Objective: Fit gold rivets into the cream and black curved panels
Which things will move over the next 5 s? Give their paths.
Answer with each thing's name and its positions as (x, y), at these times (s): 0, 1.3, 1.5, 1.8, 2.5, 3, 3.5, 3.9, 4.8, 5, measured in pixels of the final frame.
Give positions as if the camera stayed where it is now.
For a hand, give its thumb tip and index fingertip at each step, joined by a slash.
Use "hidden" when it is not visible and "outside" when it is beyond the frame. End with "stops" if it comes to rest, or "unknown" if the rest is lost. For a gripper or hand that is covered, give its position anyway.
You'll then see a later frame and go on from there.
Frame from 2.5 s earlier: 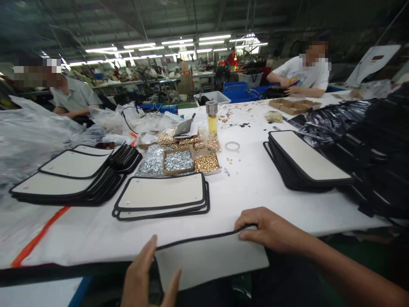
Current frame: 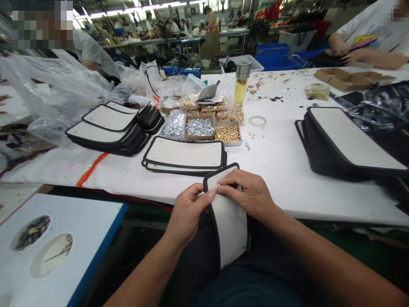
cream and black curved panel: (229, 217) (223, 214) (223, 214) (223, 214) (224, 222) (222, 218) (211, 212) (212, 211) (253, 194) (267, 207)
small gold rivet: (218, 186) (215, 190) (215, 191) (215, 193) (209, 188) (206, 186) hidden hidden hidden hidden
left hand: (216, 191)/(214, 190) (215, 192)/(218, 188) (215, 192)/(218, 189) (214, 194)/(220, 190) (211, 203)/(217, 200) (202, 190)/(200, 184) (183, 183)/(181, 182) (196, 176)/(194, 160) (210, 197)/(205, 196) (213, 219)/(213, 222)
right hand: (216, 187)/(216, 189) (215, 192)/(218, 193) (215, 192)/(219, 194) (216, 192)/(219, 172) (219, 196)/(219, 196) (212, 187)/(207, 181) (247, 148)/(249, 145) (243, 149)/(245, 145) (229, 212)/(228, 212) (231, 218)/(229, 217)

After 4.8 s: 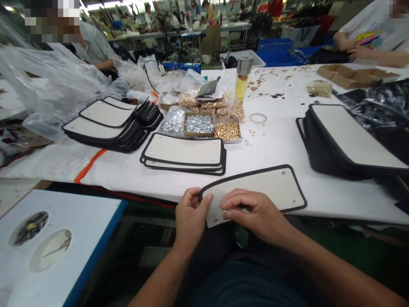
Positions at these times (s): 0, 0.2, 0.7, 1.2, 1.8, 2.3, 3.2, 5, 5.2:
cream and black curved panel: (252, 193) (266, 205) (259, 203) (258, 203) (250, 199) (251, 201) (252, 204) hidden (169, 142)
small gold rivet: (224, 211) (230, 213) hidden hidden (221, 219) (221, 222) (222, 222) hidden hidden
left hand: (209, 195)/(205, 194) (212, 216)/(212, 219) (211, 226)/(216, 229) (218, 224)/(221, 222) (217, 217)/(219, 215) (220, 219)/(222, 219) (220, 223)/(226, 218) unknown
right hand: (228, 210)/(227, 210) (230, 216)/(228, 215) (235, 223)/(234, 223) (235, 222)/(233, 223) (223, 223)/(218, 222) (223, 221)/(219, 223) (224, 222)/(217, 208) (325, 153)/(326, 144) (330, 153)/(340, 141)

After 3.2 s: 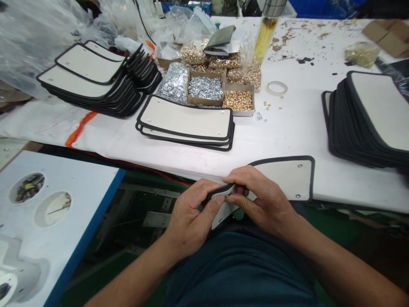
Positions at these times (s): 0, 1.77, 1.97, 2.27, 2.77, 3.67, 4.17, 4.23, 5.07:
cream and black curved panel: (265, 181) hidden (169, 104) stops
cream and black curved panel: (384, 110) (384, 110) (384, 110) (375, 111) outside (201, 177) (197, 176) (198, 169) (251, 189)
small gold rivet: hidden hidden hidden hidden hidden (261, 119) (239, 136) (224, 143) hidden
right hand: (229, 197)/(222, 183) (360, 130)/(363, 120) (358, 133)/(375, 119) (364, 134)/(363, 128) outside (261, 118)/(264, 116) (243, 141)/(237, 139) (232, 143)/(226, 141) (284, 135)/(281, 132)

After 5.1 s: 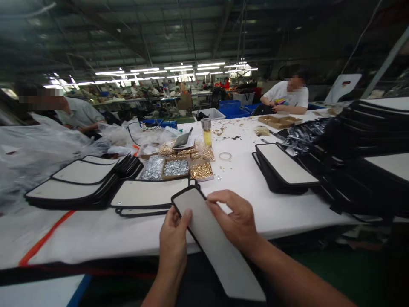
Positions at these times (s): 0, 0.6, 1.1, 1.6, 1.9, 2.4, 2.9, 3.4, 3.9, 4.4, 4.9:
cream and black curved panel: (216, 246) (201, 238) (198, 233) (197, 239) (197, 239) (192, 235) (190, 238) (190, 238) (189, 236) (191, 240) (191, 241)
small gold rivet: hidden hidden hidden hidden (202, 224) (194, 227) (193, 228) (195, 229) (195, 225) (196, 228) (197, 230)
left hand: (193, 208)/(185, 202) (194, 221)/(195, 216) (197, 240)/(194, 236) (196, 242)/(200, 235) (196, 229)/(196, 230) (193, 223)/(197, 225) (194, 226)/(198, 228) (194, 226)/(199, 227) (194, 228)/(199, 225) (192, 236)/(196, 231) (193, 241)/(197, 235)
right hand: (211, 203)/(207, 203) (203, 215)/(198, 196) (211, 237)/(207, 236) (210, 238)/(204, 227) (203, 230)/(202, 229) (196, 226)/(194, 228) (195, 228)/(193, 230) (197, 229)/(196, 232) (197, 226)/(197, 212) (201, 226)/(200, 227) (203, 230)/(200, 233)

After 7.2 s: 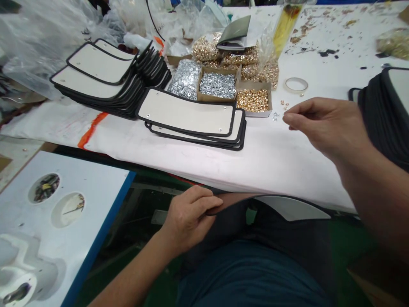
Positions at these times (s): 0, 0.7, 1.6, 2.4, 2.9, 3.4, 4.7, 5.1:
cream and black curved panel: (268, 205) (271, 214) (276, 209) (271, 206) (235, 185) (229, 179) (228, 210) (240, 204)
small gold rivet: (284, 116) (233, 213) (238, 213) hidden hidden hidden hidden hidden
small gold rivet: hidden hidden hidden hidden hidden hidden (295, 146) (262, 186)
left hand: (214, 209)/(223, 203) (225, 216)/(229, 210) (230, 218)/(241, 208) (217, 207)/(219, 207) (198, 184)/(187, 161) (246, 169)/(253, 173) (246, 212)/(255, 215) (258, 184)/(246, 186)
right hand: (286, 115)/(287, 117) (236, 217)/(234, 218) (239, 209)/(243, 200) (232, 207)/(228, 197) (285, 176)/(281, 177) (280, 106)/(280, 106) (296, 148)/(294, 145) (272, 201)/(263, 193)

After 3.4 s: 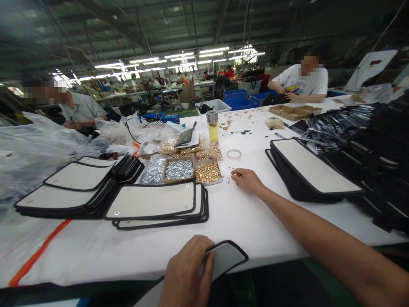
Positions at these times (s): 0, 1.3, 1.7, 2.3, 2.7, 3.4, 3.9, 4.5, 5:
cream and black curved panel: (195, 273) outside outside outside outside (195, 305) (200, 299) (212, 306) outside
small gold rivet: hidden (238, 217) (209, 279) (202, 284) (201, 282) (207, 284) (211, 293) (216, 305) outside
left hand: (209, 253)/(216, 255) outside (209, 276)/(205, 279) (197, 281)/(200, 280) (199, 282)/(204, 282) (205, 283)/(211, 282) (203, 297)/(212, 283) outside outside
right hand: (229, 176)/(231, 174) (238, 219)/(238, 215) (219, 293)/(210, 287) (203, 285)/(204, 283) (204, 286)/(202, 282) (207, 280)/(208, 247) (212, 280)/(216, 284) outside outside

